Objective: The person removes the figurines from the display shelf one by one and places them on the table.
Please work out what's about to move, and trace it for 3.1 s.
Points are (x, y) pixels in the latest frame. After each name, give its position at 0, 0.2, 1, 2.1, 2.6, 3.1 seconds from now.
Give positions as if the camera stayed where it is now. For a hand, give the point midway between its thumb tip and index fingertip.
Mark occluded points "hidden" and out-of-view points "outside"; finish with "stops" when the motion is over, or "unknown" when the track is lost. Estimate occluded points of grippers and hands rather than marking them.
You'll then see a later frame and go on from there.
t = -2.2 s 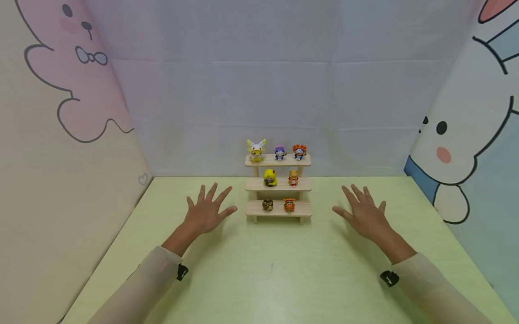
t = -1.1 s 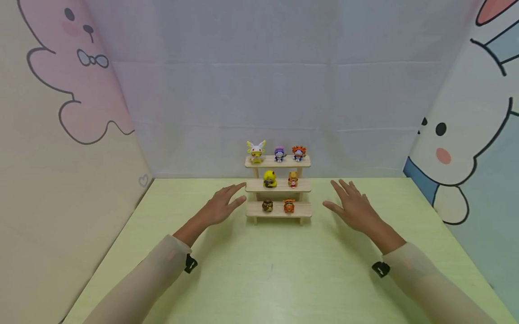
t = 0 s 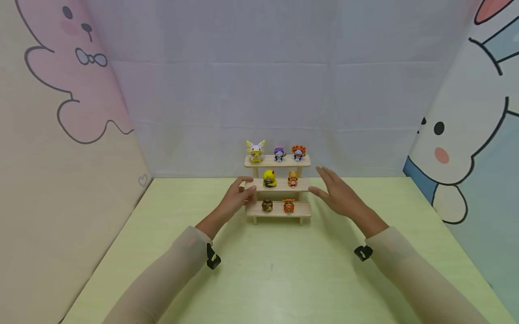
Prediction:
right hand: (313, 176) (311, 172) (308, 157) (295, 147) stops

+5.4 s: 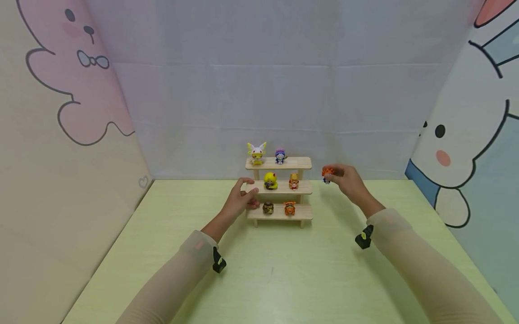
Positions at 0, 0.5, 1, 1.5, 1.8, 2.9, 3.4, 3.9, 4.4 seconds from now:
orange-haired figurine: (328, 174) (329, 181) (329, 187) (327, 190) (328, 194) stops
right hand: (323, 171) (324, 178) (324, 184) (322, 189) (323, 191) (324, 189) (326, 183) (323, 173) (318, 164)

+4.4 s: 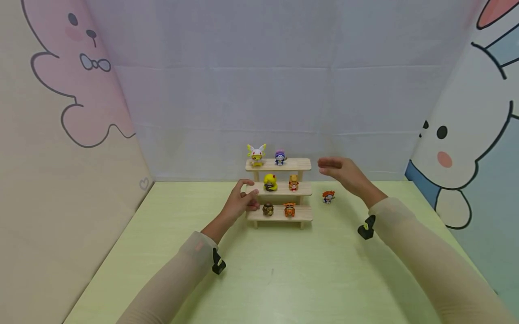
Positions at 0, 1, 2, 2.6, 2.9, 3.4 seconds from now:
right hand: (318, 165) (303, 155) (282, 153) (277, 154) (277, 154) (284, 153)

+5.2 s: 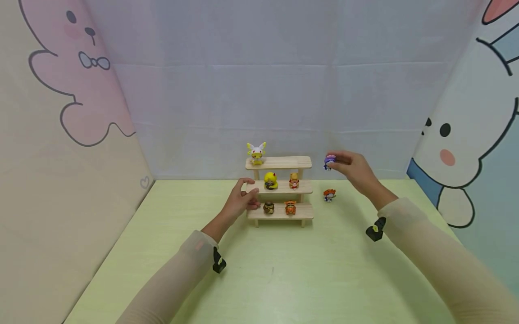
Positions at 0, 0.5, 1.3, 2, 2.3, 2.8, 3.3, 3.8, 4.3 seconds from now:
purple figurine: (330, 162) (336, 170) (345, 184) (345, 192) stops
right hand: (326, 159) (334, 166) (342, 181) (342, 189) (342, 192) (341, 193) (344, 190) (345, 184) (340, 175)

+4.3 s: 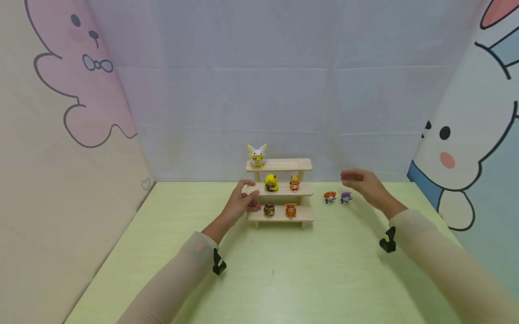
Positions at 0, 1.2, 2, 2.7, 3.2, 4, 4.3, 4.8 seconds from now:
yellow figurine with white winged hat: (257, 156) (257, 156) (257, 156) (257, 156) (257, 156) (257, 156) (259, 154) (268, 149)
right hand: (340, 177) (310, 155) (281, 148) (262, 149) (254, 152) (252, 154) (255, 151) (264, 147)

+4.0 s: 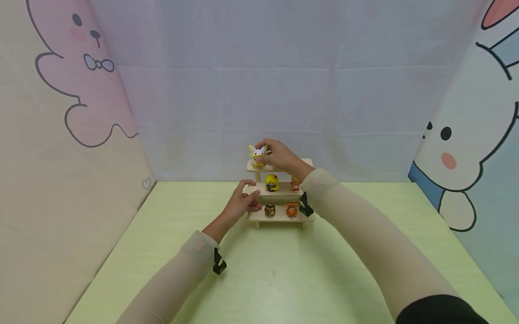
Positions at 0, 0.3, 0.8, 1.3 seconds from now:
yellow figurine with white winged hat: (258, 156) (261, 154) (270, 149) (283, 150)
right hand: (254, 154) (256, 151) (265, 147) (279, 148)

